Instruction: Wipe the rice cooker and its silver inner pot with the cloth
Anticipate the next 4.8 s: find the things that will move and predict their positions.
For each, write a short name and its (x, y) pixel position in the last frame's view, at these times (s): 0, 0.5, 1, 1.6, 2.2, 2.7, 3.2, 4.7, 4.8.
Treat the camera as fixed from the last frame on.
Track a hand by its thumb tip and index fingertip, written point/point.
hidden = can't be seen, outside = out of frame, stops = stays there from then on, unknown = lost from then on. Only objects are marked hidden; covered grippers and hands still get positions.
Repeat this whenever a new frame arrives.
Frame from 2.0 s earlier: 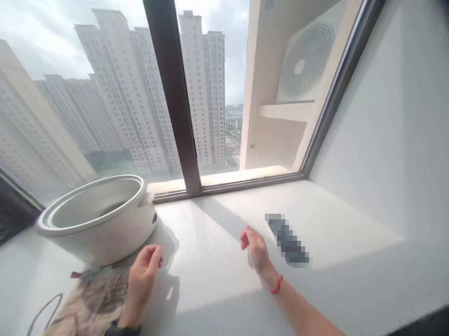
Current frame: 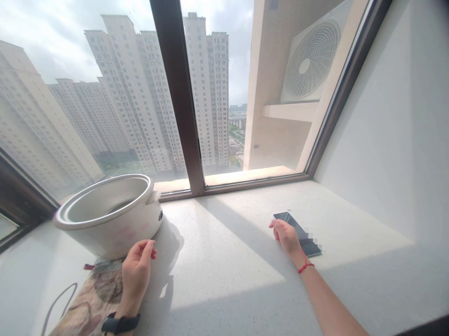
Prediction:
white rice cooker body: (114, 230) (114, 230) (114, 230) (114, 231) (140, 221) (209, 236) stops
silver inner pot: (105, 200) (105, 200) (105, 200) (107, 202) (134, 190) (205, 201) (206, 201) stops
left hand: (154, 241)/(153, 244) (154, 241)/(154, 245) (145, 256)/(141, 257) (40, 214)/(81, 218) (90, 194)/(97, 195) unknown
right hand: (272, 219)/(272, 231) (274, 217)/(273, 227) (264, 223)/(264, 232) (156, 192)/(153, 194) (177, 183)/(175, 183) (238, 190)/(229, 186) (240, 195)/(232, 189) unknown

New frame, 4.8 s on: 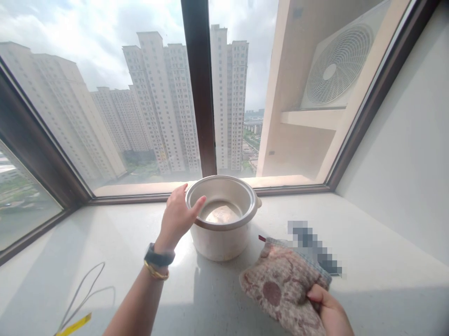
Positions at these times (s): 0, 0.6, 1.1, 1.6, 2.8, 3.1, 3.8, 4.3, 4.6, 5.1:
white rice cooker body: (222, 235) (222, 235) (219, 220) (219, 216) (221, 197) stops
silver inner pot: (222, 202) (221, 201) (220, 190) (219, 186) (228, 277) (220, 269) (230, 269) (220, 280) (213, 284) (210, 310)
pink and grey patterned cloth: hidden (265, 200) (256, 187) (252, 183) (312, 290) (289, 294) (212, 283) (230, 295) (244, 302) (231, 326)
left hand: (207, 200)/(197, 190) (192, 199)/(194, 198) (194, 191)/(196, 189) (197, 186)/(195, 188) (182, 309)/(188, 274) (189, 310)/(184, 269) (207, 311)/(200, 270) (193, 328)/(186, 269) (190, 319)/(176, 264) outside/(174, 300)

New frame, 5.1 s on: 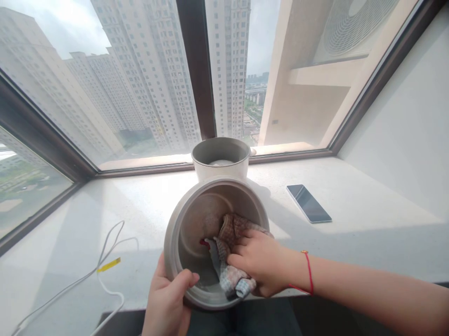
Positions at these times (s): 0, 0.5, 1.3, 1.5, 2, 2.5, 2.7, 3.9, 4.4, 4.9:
silver inner pot: (217, 243) (214, 230) (216, 235) (209, 223) (222, 232) (242, 243) (243, 235) (248, 234) (243, 235) (237, 238)
pink and grey patterned cloth: (234, 252) (247, 244) (251, 236) (248, 240) (245, 232) (225, 201) (213, 222) (233, 252) (271, 256) (324, 261)
left hand: (197, 269)/(186, 239) (208, 248)/(185, 224) (193, 239)/(177, 213) (197, 257)/(175, 234) (213, 266)/(215, 264) (219, 276)/(222, 270) (220, 271)/(222, 265) (223, 254)/(222, 255) (217, 249)/(213, 249) (215, 262)/(217, 259)
right hand: (249, 285)/(235, 265) (245, 253)/(244, 253) (252, 243)/(250, 243) (246, 247)/(247, 247) (253, 250)/(245, 242) (232, 231)/(214, 221) (227, 240)/(206, 221) (225, 253)/(218, 250) unknown

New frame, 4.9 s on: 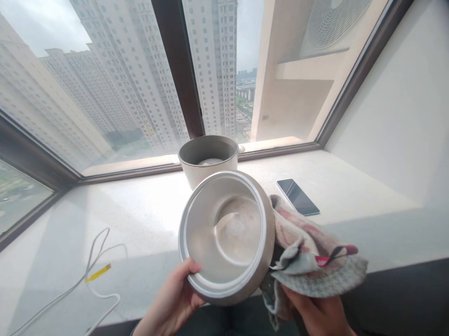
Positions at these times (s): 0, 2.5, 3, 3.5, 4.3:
silver inner pot: (227, 238) (201, 207) (207, 222) (214, 242) (200, 234)
pink and grey patterned cloth: (309, 257) (211, 240) (228, 201) (252, 188) (253, 253)
left hand: (204, 265)/(207, 261) (160, 234)/(190, 225) unknown
right hand: (285, 277)/(283, 243) (205, 269)/(191, 252) (225, 210)/(203, 200) (247, 179)/(243, 183) (215, 274)/(228, 232)

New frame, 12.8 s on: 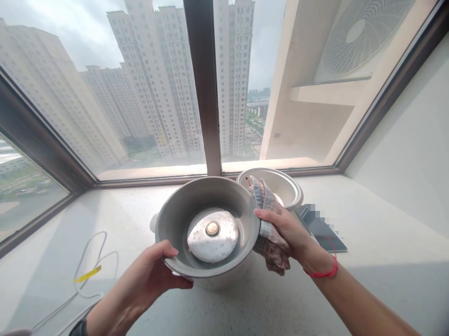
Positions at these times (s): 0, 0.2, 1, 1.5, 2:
white rice cooker body: (208, 230) (194, 217) (217, 236) (221, 235) (220, 237)
pink and grey patterned cloth: (268, 224) (256, 210) (203, 209) (206, 257) (250, 223)
left hand: (183, 249)/(189, 243) (175, 250)/(170, 239) (188, 256)/(159, 216) (187, 253)/(155, 216) (188, 236)/(161, 210)
right hand: (252, 207)/(252, 195) (245, 204)/(244, 192) (197, 200)/(202, 189) (215, 273)/(216, 271) (243, 245)/(243, 238)

